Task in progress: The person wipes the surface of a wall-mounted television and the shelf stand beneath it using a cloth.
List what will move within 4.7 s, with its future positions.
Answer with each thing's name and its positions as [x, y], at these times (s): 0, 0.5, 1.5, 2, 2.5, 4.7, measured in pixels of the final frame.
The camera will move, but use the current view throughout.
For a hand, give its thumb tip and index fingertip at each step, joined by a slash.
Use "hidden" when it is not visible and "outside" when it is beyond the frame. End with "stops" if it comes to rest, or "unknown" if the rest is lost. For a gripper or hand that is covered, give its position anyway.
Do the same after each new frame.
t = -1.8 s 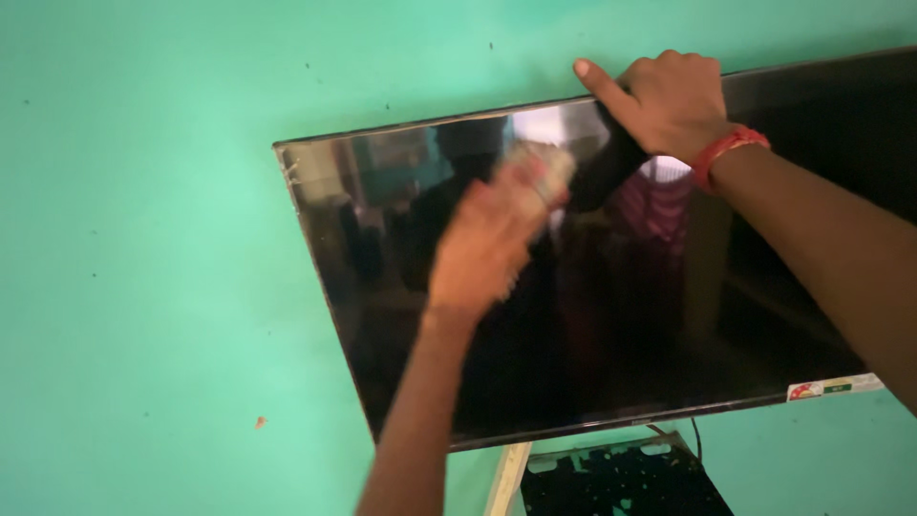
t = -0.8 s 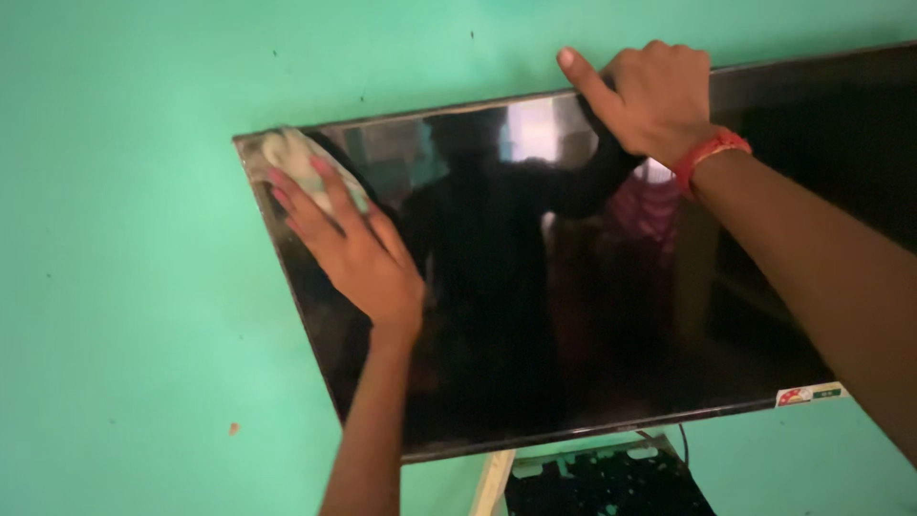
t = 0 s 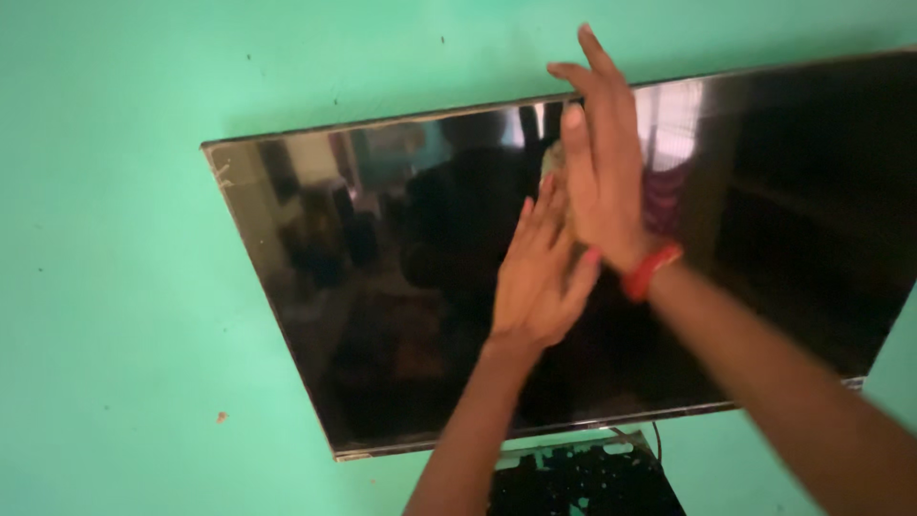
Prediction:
off-white patterned cloth: [557, 183] [506, 296] [607, 208] [698, 229] [793, 250] [853, 190]
left hand: [595, 248]/[580, 191] [507, 149]/[479, 128] [653, 47]/[595, 119] [658, 83]/[589, 101] [665, 94]/[579, 128] [614, 69]/[583, 103]
right hand: [576, 113]/[559, 70] [468, 242]/[487, 174] [606, 153]/[662, 72] unknown

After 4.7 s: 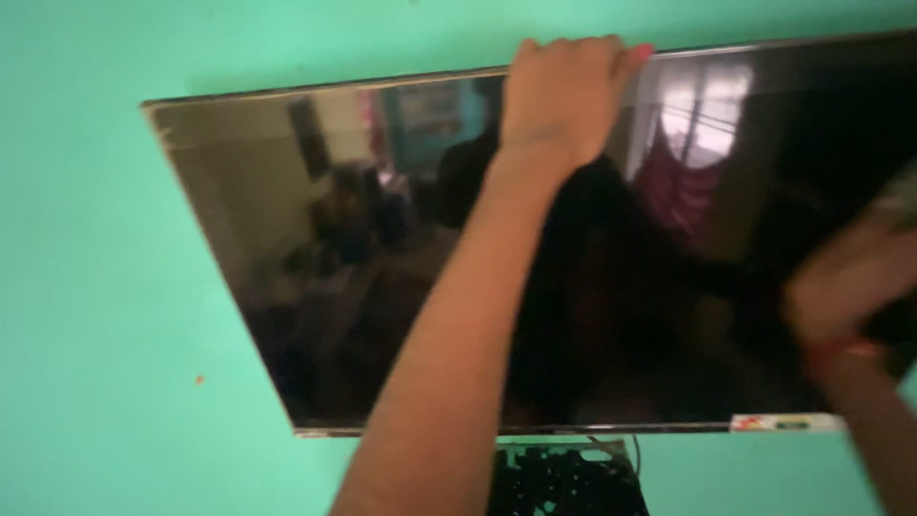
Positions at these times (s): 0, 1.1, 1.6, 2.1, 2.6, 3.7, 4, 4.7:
off-white patterned cloth: [897, 201] [830, 267] [786, 64] outside [753, 274] [457, 230] [394, 205] [372, 117]
left hand: [640, 51]/[604, 87] [629, 60]/[594, 73] [622, 55]/[574, 92] [593, 76]/[558, 91] [792, 261]/[806, 188] [452, 232]/[402, 164] [370, 202]/[309, 133] [324, 98]/[227, 28]
right hand: [822, 205]/[915, 173] [794, 282]/[897, 268] [718, 116]/[760, 46] outside [678, 273]/[756, 242] [399, 271]/[401, 196] [340, 246]/[320, 170] [313, 168]/[263, 78]

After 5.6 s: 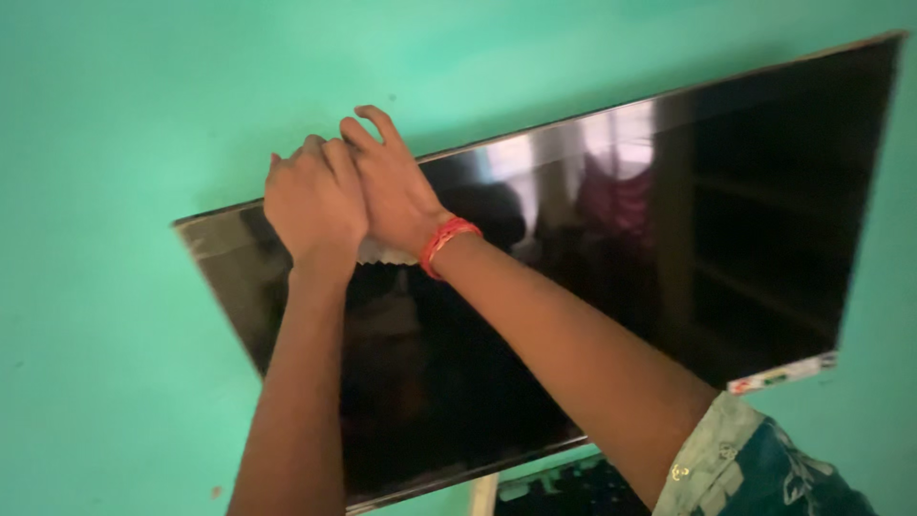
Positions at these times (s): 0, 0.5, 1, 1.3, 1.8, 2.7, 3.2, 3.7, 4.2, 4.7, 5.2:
off-white patterned cloth: [378, 244] [535, 213] [698, 177] [753, 162] [784, 156] [783, 178] [778, 290] [783, 362] [788, 329] [757, 153] [776, 319]
left hand: [329, 140]/[333, 164] [494, 99]/[491, 122] [683, 40]/[666, 66] [755, 21]/[728, 47] [843, 16]/[795, 14] [847, 38]/[756, 110] [821, 49]/[761, 101] [840, 47]/[772, 101] [844, 45]/[766, 101] [888, 39]/[779, 118] [860, 67]/[775, 103]
right hand: [333, 189]/[336, 179] [486, 151]/[486, 133] [653, 95]/[657, 72] [712, 82]/[718, 50] [772, 68]/[796, 17] [816, 115]/[783, 135] [814, 242]/[777, 281] [817, 324]/[781, 362] [847, 289]/[799, 311] [797, 57]/[789, 89] [812, 270]/[774, 313]

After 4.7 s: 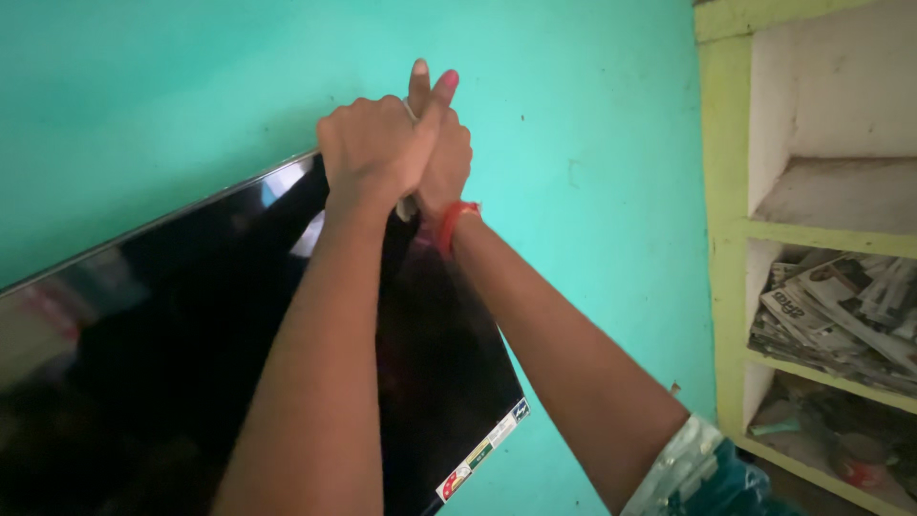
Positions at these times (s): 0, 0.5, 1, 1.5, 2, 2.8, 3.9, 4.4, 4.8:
off-white patterned cloth: [408, 198] [494, 341] [472, 315] [430, 208] [492, 369] [375, 366] [303, 229] [502, 267] [311, 383]
left hand: [447, 85]/[397, 167] [446, 110]/[399, 150] [456, 109]/[392, 150] [470, 121]/[395, 136] [469, 131]/[390, 131] [409, 142]/[368, 89] [236, 215]/[161, 153] [250, 212]/[178, 173] [245, 203]/[179, 168]
right hand: [398, 105]/[415, 132] [504, 287]/[494, 333] [491, 262]/[477, 307] [432, 141]/[437, 182] [514, 308]/[496, 342] [340, 437]/[339, 405] [298, 278]/[303, 212] [474, 282]/[506, 238] [330, 433]/[291, 414]

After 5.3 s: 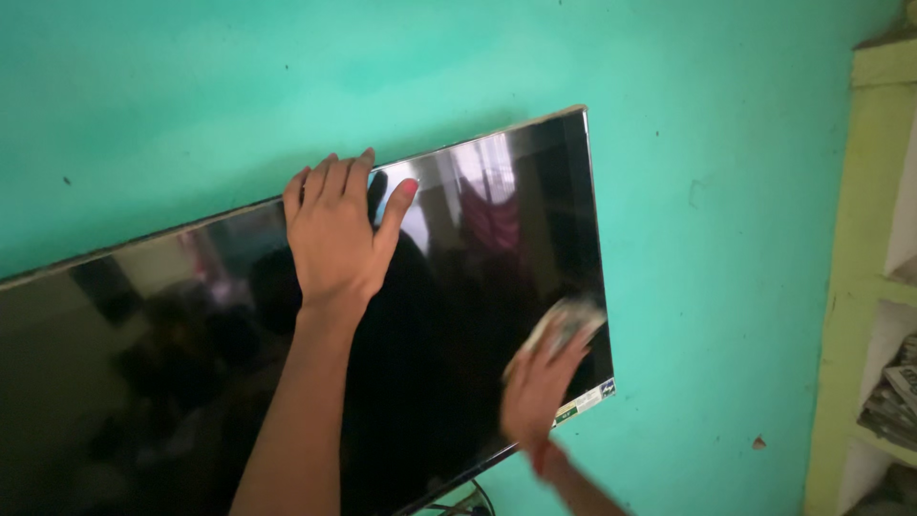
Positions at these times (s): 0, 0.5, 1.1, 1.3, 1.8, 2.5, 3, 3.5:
off-white patterned cloth: [563, 334] [362, 301] [301, 413] [218, 389] [331, 331] [31, 303] [232, 249] outside
left hand: [411, 184]/[367, 157] [392, 166]/[369, 158] [179, 291]/[134, 246] [172, 285]/[134, 250] [101, 258]/[99, 268] [41, 354]/outside [281, 277]/[238, 222] [3, 457]/outside
right hand: [524, 349]/[565, 320] [347, 342]/[329, 320] [292, 478]/[284, 435] [202, 454]/[176, 426] [292, 397]/[305, 334] [96, 335]/[3, 283] [249, 158]/[295, 159] [259, 184]/[307, 199]

